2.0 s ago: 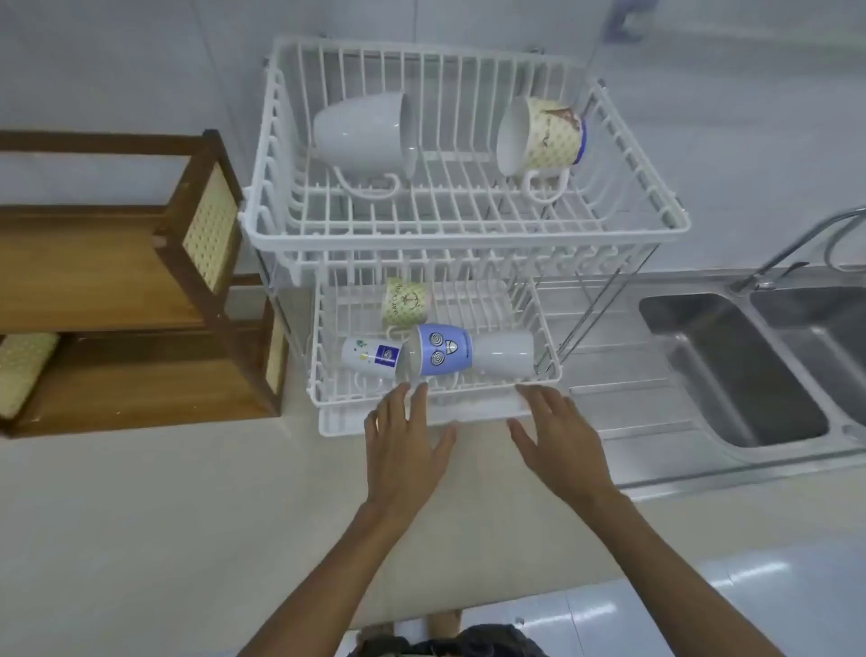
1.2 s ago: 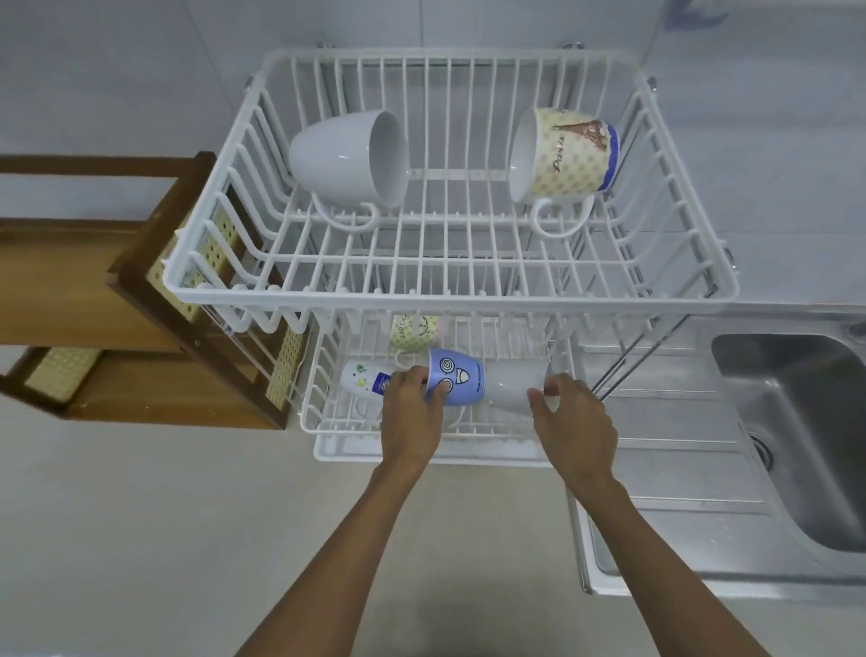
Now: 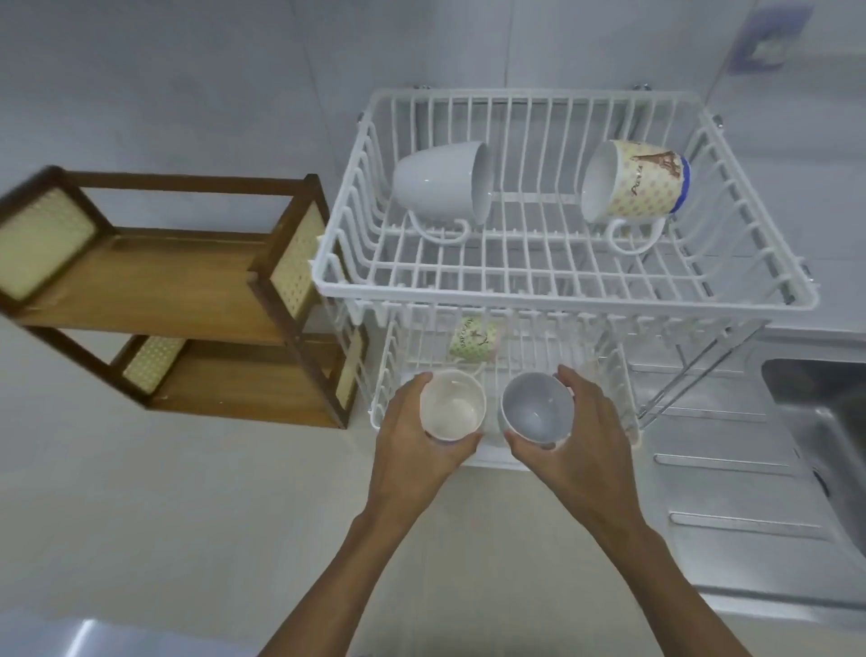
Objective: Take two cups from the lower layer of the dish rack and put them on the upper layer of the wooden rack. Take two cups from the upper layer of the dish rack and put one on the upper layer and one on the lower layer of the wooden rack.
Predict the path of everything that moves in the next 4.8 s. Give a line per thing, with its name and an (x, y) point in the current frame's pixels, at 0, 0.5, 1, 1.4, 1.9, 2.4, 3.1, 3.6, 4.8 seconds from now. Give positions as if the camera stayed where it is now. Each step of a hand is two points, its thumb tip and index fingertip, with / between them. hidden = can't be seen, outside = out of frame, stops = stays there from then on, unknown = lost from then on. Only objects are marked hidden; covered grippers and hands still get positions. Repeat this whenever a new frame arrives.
blue cartoon-face mug: (452, 405) (122, 478) outside (57, 257) (80, 253) stops
white mug with broken-off handle: (536, 409) (246, 477) (86, 268) (135, 246) (146, 250) stops
large plain white mug: (444, 184) (444, 184) (444, 184) (444, 184) (444, 184) (444, 184) (457, 171) (466, 162) (383, 94)
cream Paris Eiffel Tower mug: (635, 183) (635, 183) (635, 183) (635, 183) (635, 183) (635, 183) (635, 183) (627, 180) (602, 170)
left hand: (484, 432)/(437, 373) (137, 520)/(73, 441) outside (65, 255)/(7, 197) (87, 251)/(48, 201) (42, 232)/(3, 168) (475, 225)/(467, 118) (503, 176)/(473, 136) (362, 54)/(351, 13)
right hand: (506, 441)/(559, 374) (168, 547)/(251, 420) outside/(80, 186) (76, 246)/(126, 182) (92, 253)/(140, 193) (58, 223)/(105, 144) (568, 236)/(645, 170) (613, 181)/(665, 144) (569, 139)/(629, 114)

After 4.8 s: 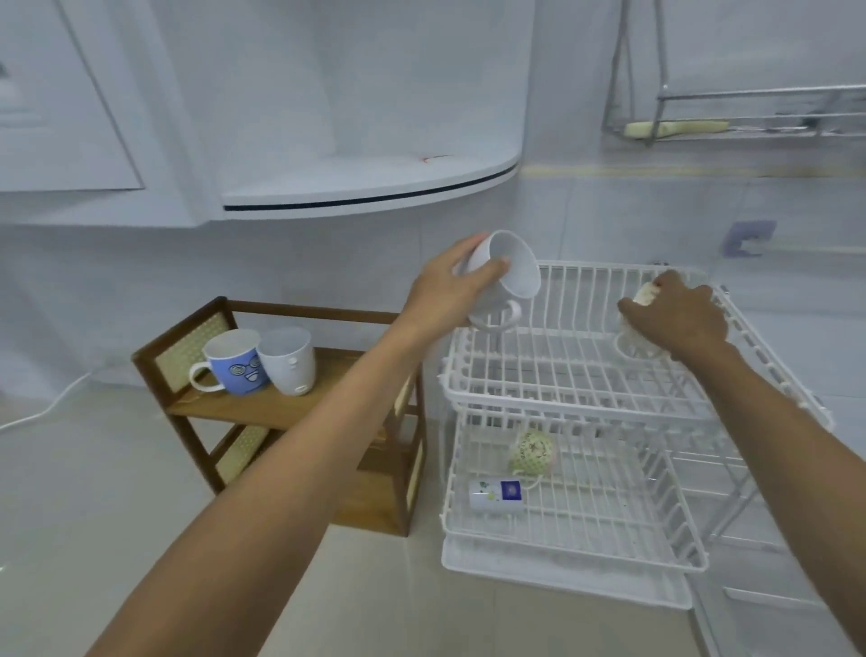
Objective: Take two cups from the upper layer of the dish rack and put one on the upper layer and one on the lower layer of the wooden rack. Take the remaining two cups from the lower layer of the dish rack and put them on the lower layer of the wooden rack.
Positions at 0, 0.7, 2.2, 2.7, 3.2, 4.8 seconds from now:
large plain white mug: (502, 272) (354, 334) (351, 353) stops
cream Paris Eiffel Tower mug: (644, 320) (373, 392) hidden hidden (282, 464) (282, 464)
left hand: (503, 256)/(489, 232) (339, 312)/(347, 309) (332, 357)/(338, 358) (272, 385)/(277, 374) (269, 442)/(274, 428) (527, 514)/(502, 474)
right hand: (618, 299)/(659, 284) (370, 370)/(386, 361) unknown

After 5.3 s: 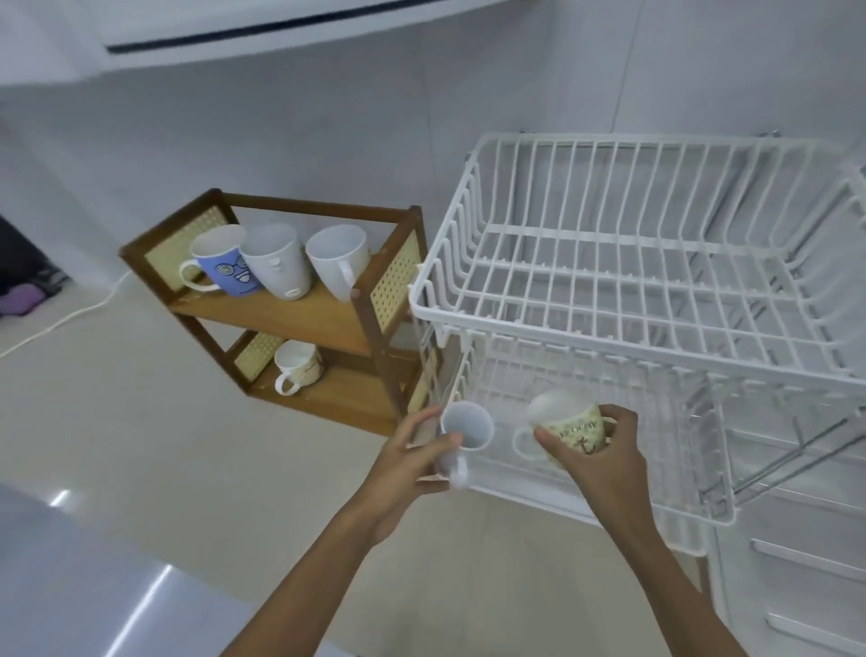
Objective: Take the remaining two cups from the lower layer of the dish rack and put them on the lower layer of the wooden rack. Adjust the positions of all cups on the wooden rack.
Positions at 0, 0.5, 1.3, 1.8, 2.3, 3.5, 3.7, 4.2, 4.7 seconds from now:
cream Paris Eiffel Tower mug: (299, 364) (299, 364) (299, 364) (299, 364) (299, 364) (277, 358) stops
small white cup with blue label: (464, 433) (305, 410) (343, 379) (343, 379) (334, 368) stops
green patterned mug: (567, 425) (370, 452) (352, 402) (370, 394) stops
left hand: (463, 440)/(449, 411) (299, 399)/(306, 407) (329, 355)/(345, 373) (331, 367)/(330, 366) (305, 368)/(311, 377) (257, 383)/(265, 387) (255, 383)/(262, 387) (261, 380)/(269, 384) (284, 402)/(289, 399)
right hand: (538, 433)/(592, 408) (342, 486)/(394, 434) (328, 413)/(379, 399) (351, 404)/(392, 389) (345, 425)/(390, 404) (263, 383)/(275, 351) (258, 383)/(273, 350) (264, 382)/(278, 348) (324, 374)/(327, 356)

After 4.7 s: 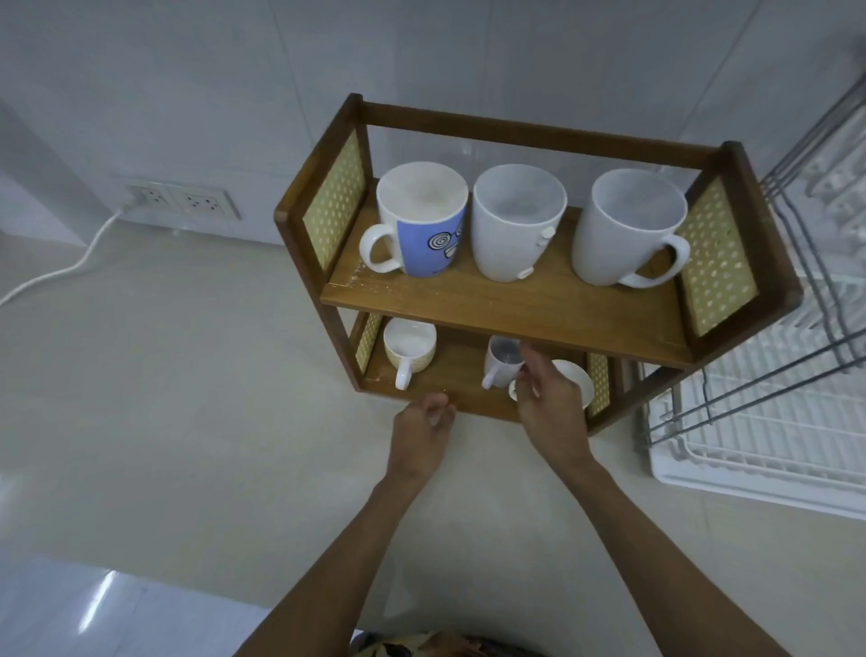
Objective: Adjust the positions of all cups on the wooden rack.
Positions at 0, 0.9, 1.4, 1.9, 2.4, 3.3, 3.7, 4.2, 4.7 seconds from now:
small white cup with blue label: (505, 359) (472, 356) (476, 362) stops
green patterned mug: (572, 383) (572, 383) (561, 392) (552, 383) (542, 371) (544, 372) (545, 376) (548, 381) (553, 388)
left hand: (450, 409)/(447, 401) (467, 379)/(469, 397) (501, 420)/(488, 400) (527, 434)/(519, 389) (544, 438)/(533, 389) (542, 436)/(534, 389) (544, 434)/(536, 388) (433, 345)/(409, 298) (395, 266)/(376, 219)
right hand: (522, 374)/(515, 348) (484, 370)/(482, 338) (556, 408)/(567, 373) (571, 404)/(574, 376) (569, 369)/(564, 357) (565, 376)/(558, 364) (566, 380)/(560, 370) (529, 348)/(525, 298) (413, 259)/(443, 206)

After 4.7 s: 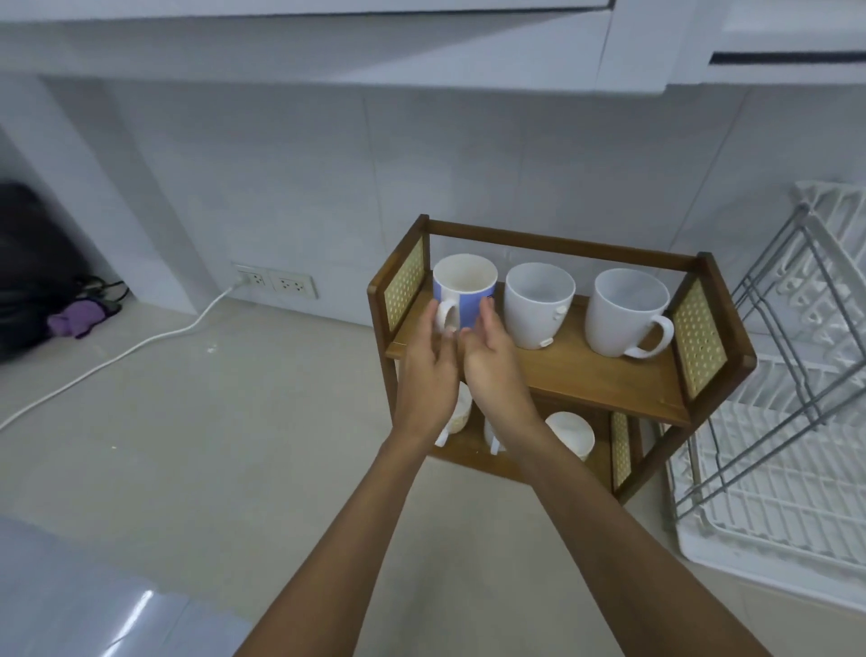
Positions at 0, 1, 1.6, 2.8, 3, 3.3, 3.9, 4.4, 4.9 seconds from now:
left hand: (448, 325)/(437, 294) (506, 328)/(494, 293) (519, 312)/(515, 280) (616, 343)/(594, 299) (605, 336)/(590, 294) (601, 335)/(596, 294) (609, 334)/(601, 293) (604, 335)/(602, 295) (634, 332)/(613, 301)
right hand: (462, 322)/(485, 288) (569, 368)/(579, 323) (545, 368)/(571, 313) (637, 359)/(667, 313) (638, 373)/(651, 319) (640, 394)/(654, 328) (638, 388)/(656, 329) (633, 390)/(651, 331) (633, 384)/(661, 329)

